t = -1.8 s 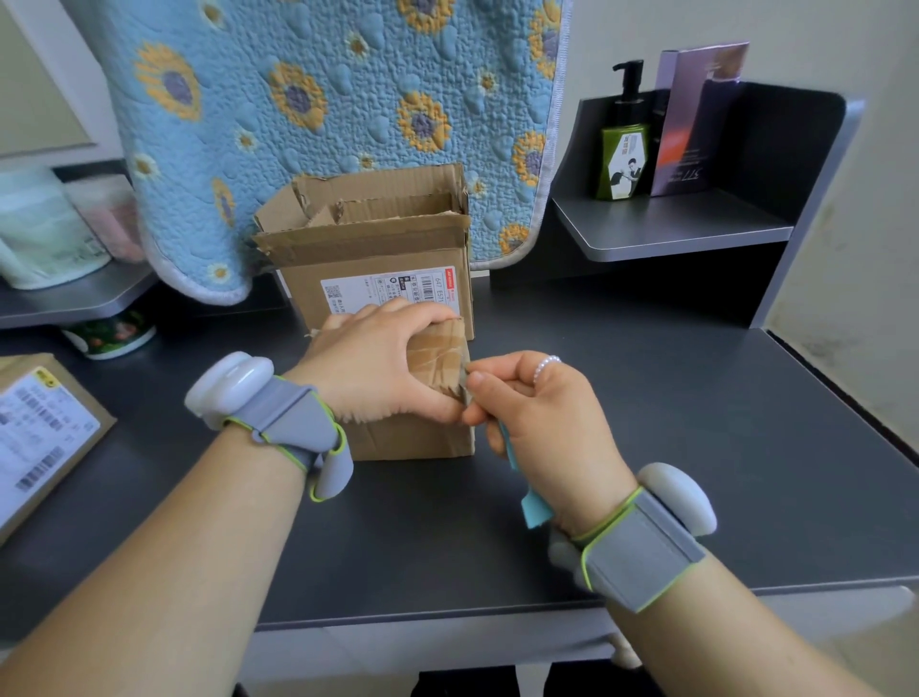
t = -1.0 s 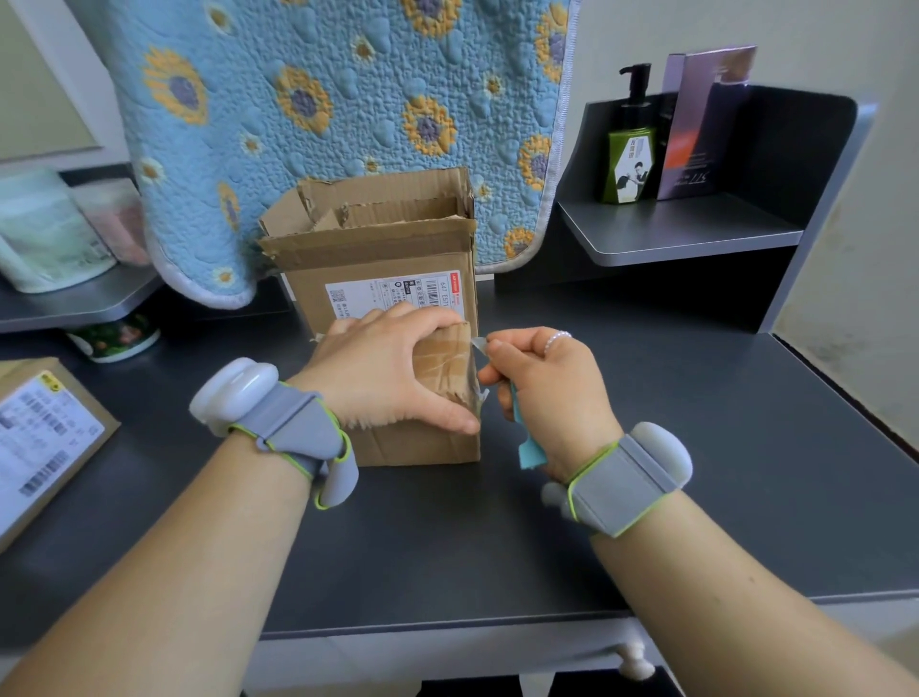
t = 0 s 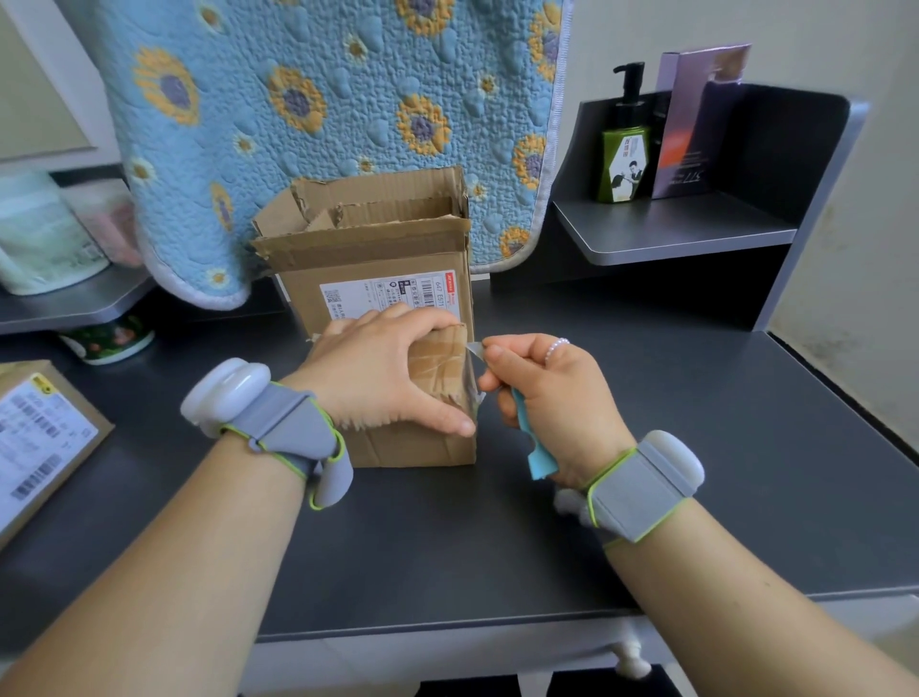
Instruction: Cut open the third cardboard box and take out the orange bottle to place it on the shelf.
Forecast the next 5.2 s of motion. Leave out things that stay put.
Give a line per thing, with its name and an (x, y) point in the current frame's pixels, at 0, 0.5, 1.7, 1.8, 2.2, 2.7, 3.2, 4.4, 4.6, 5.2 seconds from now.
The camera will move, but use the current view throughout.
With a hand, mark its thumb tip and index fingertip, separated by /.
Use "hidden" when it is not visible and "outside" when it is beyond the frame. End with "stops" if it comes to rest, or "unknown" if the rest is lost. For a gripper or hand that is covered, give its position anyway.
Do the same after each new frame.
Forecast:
small cardboard box with torn yellow label: (404, 402) (403, 403) (396, 393) (391, 397) (396, 404) (453, 392) (470, 390) (473, 389) (475, 388) (467, 392)
blue utility knife: (518, 410) (519, 422) (518, 431) (523, 420) (507, 393) (512, 329) (496, 330) (504, 362) (505, 351) (482, 366)
left hand: (484, 424)/(466, 322) (481, 428)/(470, 324) (480, 407)/(442, 295) (454, 399)/(429, 305) (447, 350)/(412, 321) (454, 327)/(402, 289) (454, 326)/(397, 290) (444, 327)/(398, 295) (441, 328)/(398, 294) (446, 321)/(415, 302)
right hand: (487, 346)/(476, 350) (487, 357)/(476, 361) (471, 365)/(468, 368) (477, 355)/(477, 359) (462, 347)/(434, 337) (478, 284)/(464, 282) (468, 286)/(456, 285) (467, 311)/(459, 312) (471, 290)/(459, 291) (460, 304)/(453, 313)

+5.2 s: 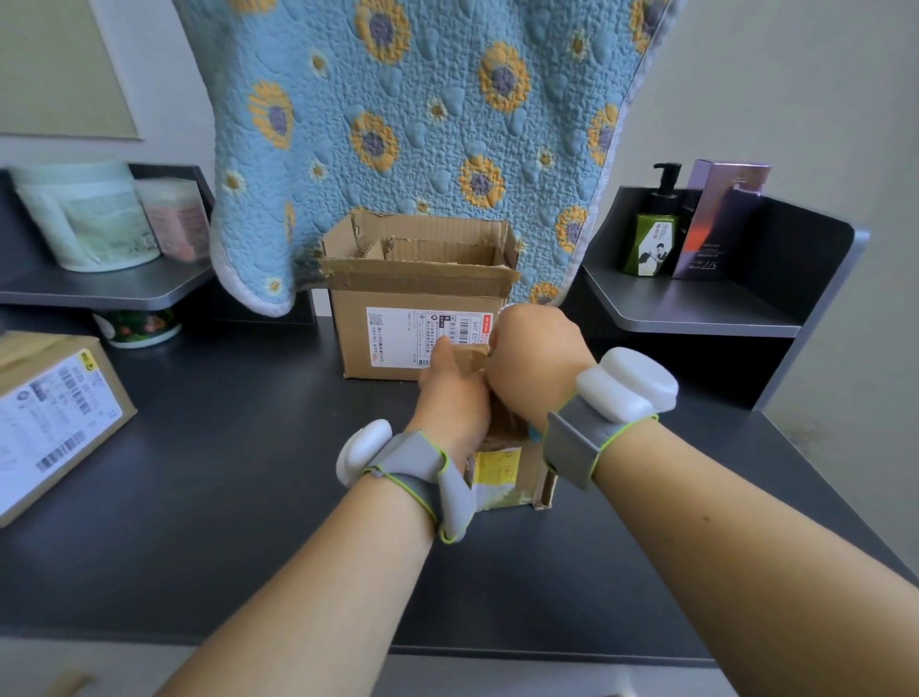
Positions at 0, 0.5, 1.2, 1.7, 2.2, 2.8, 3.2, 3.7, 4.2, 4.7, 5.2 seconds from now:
small cardboard box with torn yellow label: (495, 428) (499, 429) (437, 414) (435, 411) (428, 420) (428, 417) (426, 423) (426, 416) (428, 422) stops
blue utility knife: (517, 407) (525, 414) (518, 419) (548, 452) (547, 441) (552, 427) (544, 455) (530, 449) (526, 450) (526, 465) (519, 474)
left hand: (489, 360)/(455, 337) (477, 351)/(460, 347) (415, 365)/(377, 333) (400, 369)/(375, 330) (431, 361)/(455, 343) (501, 410)/(494, 356) (436, 481)/(494, 361) (472, 476)/(492, 351) (481, 465)/(498, 371) stops
right hand: (505, 347)/(497, 353) (509, 358)/(498, 360) (465, 379)/(446, 383) (503, 398)/(470, 408) (503, 392)/(476, 389) (519, 384)/(502, 377) (517, 410)/(505, 390) (501, 406)/(491, 389) (500, 406)/(488, 386) (497, 414)/(490, 396) (496, 423)/(490, 400)

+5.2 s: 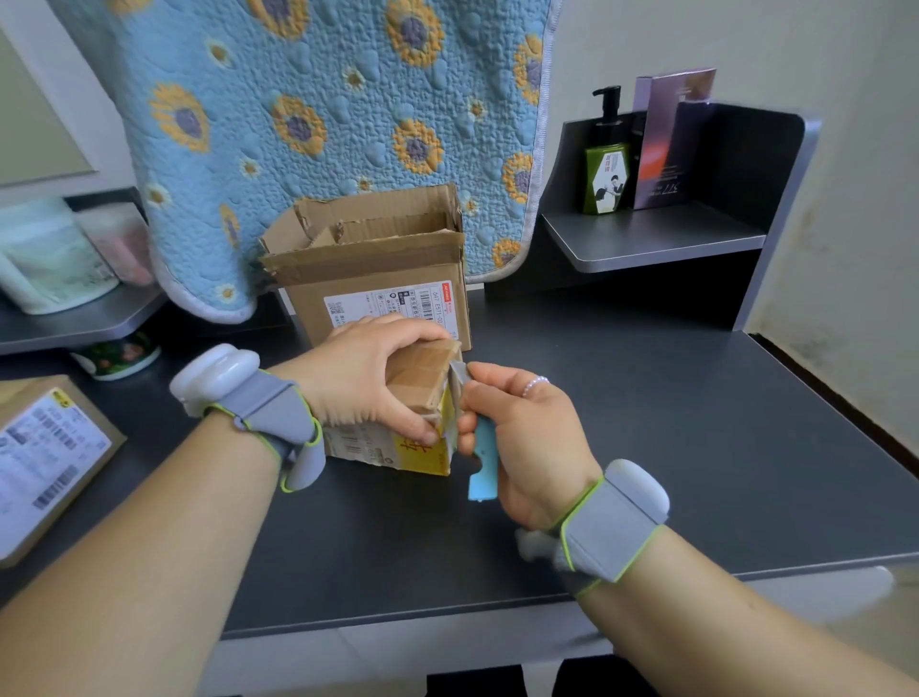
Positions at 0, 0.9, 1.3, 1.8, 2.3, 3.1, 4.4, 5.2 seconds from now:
small cardboard box with torn yellow label: (391, 402) (391, 396) (389, 400) (391, 397) (394, 401) (404, 404) (403, 392) (412, 398)
blue utility knife: (482, 434) (484, 414) (483, 423) (474, 454) (514, 431) (484, 435) stops
left hand: (444, 439)/(459, 341) (448, 430)/(456, 336) (446, 435)/(458, 335) (450, 431)/(459, 336) (451, 436)/(462, 337) (465, 401)/(465, 288) (440, 368)/(397, 347) (344, 316)/(367, 304)
right hand: (457, 389)/(450, 367) (467, 370)/(460, 353) (461, 378)/(447, 360) (445, 401)/(438, 378) (498, 382)/(488, 367) (433, 344)/(436, 345) (408, 335)/(410, 362) (411, 341)/(421, 362)

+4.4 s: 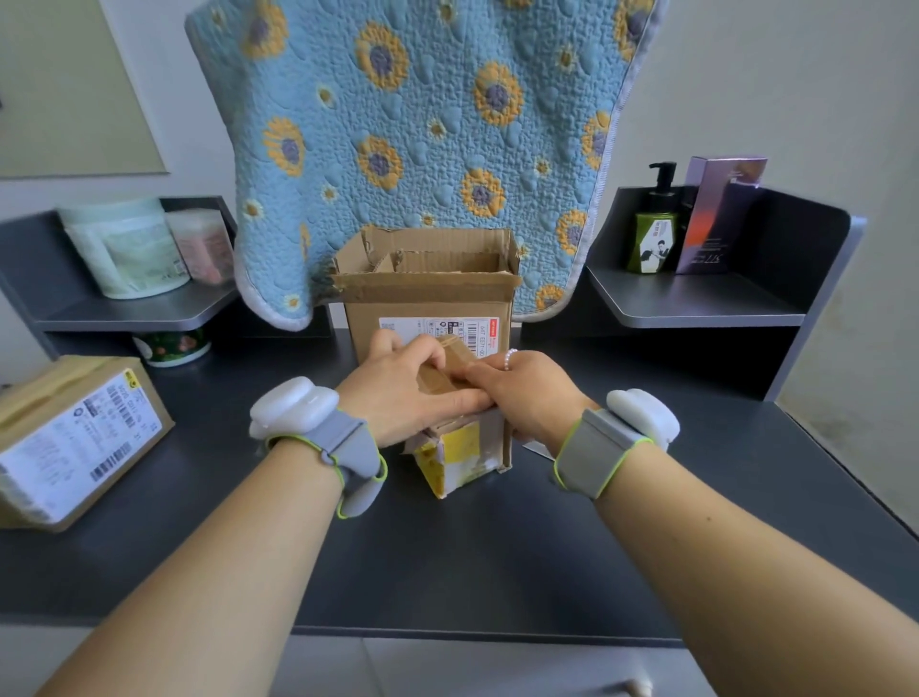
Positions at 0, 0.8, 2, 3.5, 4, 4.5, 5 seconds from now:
small cardboard box with torn yellow label: (448, 417) (454, 423) (449, 422) (440, 384) (424, 388) (429, 376) (445, 377)
orange bottle: hidden (443, 389) (443, 389) hidden (406, 346) (436, 293) (464, 306)
left hand: (489, 399)/(447, 373) (402, 338)/(426, 330) (449, 372)/(421, 340) (376, 318)/(376, 354) (326, 325)/(328, 364) (337, 305)/(337, 341) (405, 284)/(386, 286)
right hand: (459, 363)/(456, 389) (462, 369)/(466, 390) (528, 368)/(503, 372) unknown

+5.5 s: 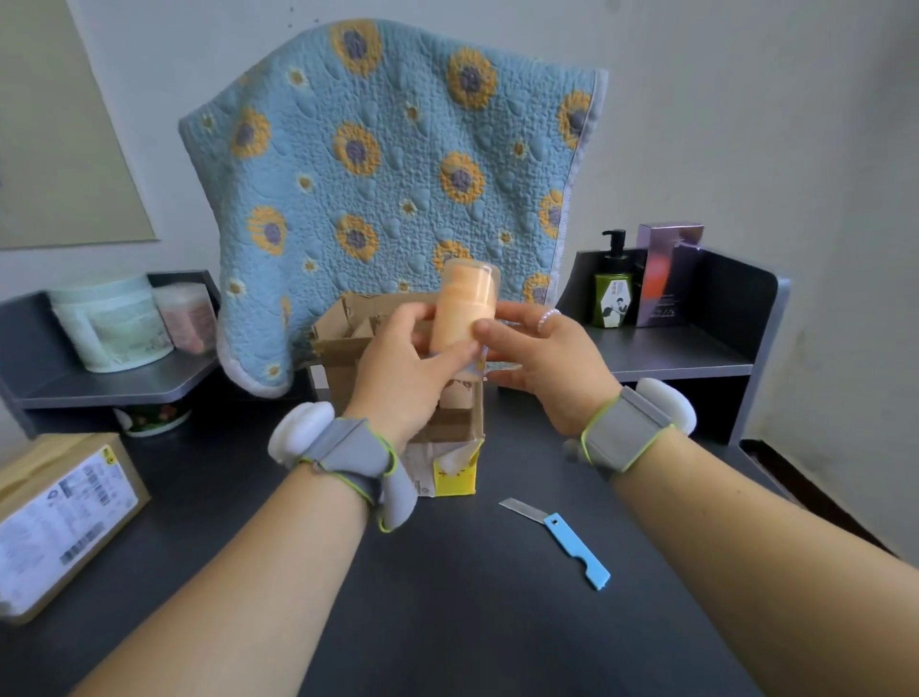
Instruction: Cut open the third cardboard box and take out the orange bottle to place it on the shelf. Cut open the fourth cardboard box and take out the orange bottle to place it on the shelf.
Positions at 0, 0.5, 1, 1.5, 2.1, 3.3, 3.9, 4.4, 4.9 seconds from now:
small cardboard box with torn yellow label: (428, 443) (428, 443) (428, 443) (428, 443) (387, 384) (403, 311) stops
orange bottle: (464, 316) (567, 300) (582, 299) stops
taped cardboard box with white shipping label: (57, 520) (57, 520) (57, 520) (57, 520) (57, 520) (57, 520) (57, 520) (62, 504) (236, 501)
left hand: (481, 340)/(452, 309) (532, 322)/(530, 293) (487, 307)/(499, 304) (401, 313)/(423, 305) (288, 308)/(310, 300) (358, 360)/(352, 338) (206, 398)/(162, 374) (137, 476)/(99, 461) (301, 487)/(249, 421)
right hand: (472, 325)/(476, 311) (551, 307)/(569, 287) (574, 298)/(591, 307) (439, 322)/(447, 325) (393, 368)/(392, 338) (403, 316)/(408, 317) (297, 365)/(281, 352) (331, 462)/(322, 463) (462, 466)/(462, 460)

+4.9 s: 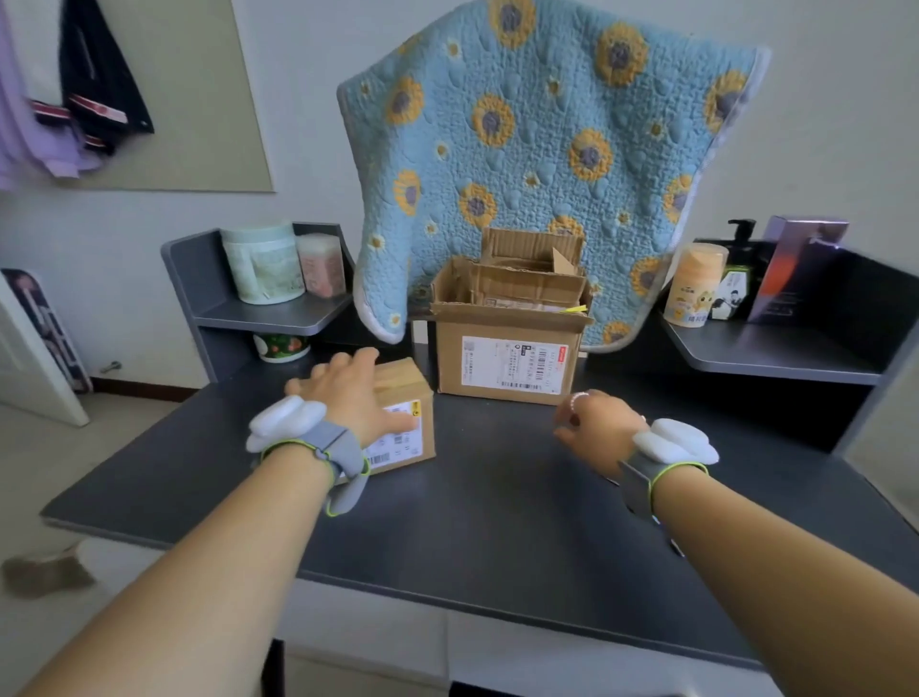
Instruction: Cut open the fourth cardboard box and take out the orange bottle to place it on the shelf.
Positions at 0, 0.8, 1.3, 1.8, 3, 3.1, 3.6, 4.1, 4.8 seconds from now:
blue utility knife: hidden (631, 501) (608, 437) (596, 433) (613, 451) (615, 452) (614, 452) (609, 435) (604, 394)
taped cardboard box with white shipping label: (370, 420) (495, 432) (496, 428) (497, 426) (499, 427) (499, 428) (504, 427) (518, 439) (573, 454)
left hand: (415, 419)/(374, 357) (557, 433)/(553, 368) (581, 449)/(555, 373) (583, 448)/(555, 372) (583, 451)/(557, 374) (584, 451)/(558, 375) (559, 431)/(532, 359) (541, 372)/(510, 381) (569, 396)/(549, 380)
right hand: (555, 425)/(553, 420) (613, 466)/(619, 465) (591, 414)/(592, 405) (579, 393)/(570, 387) (583, 411)/(579, 411) (582, 414)/(577, 412) (594, 404)/(579, 398) (582, 396)/(569, 382) (581, 363)/(563, 357)

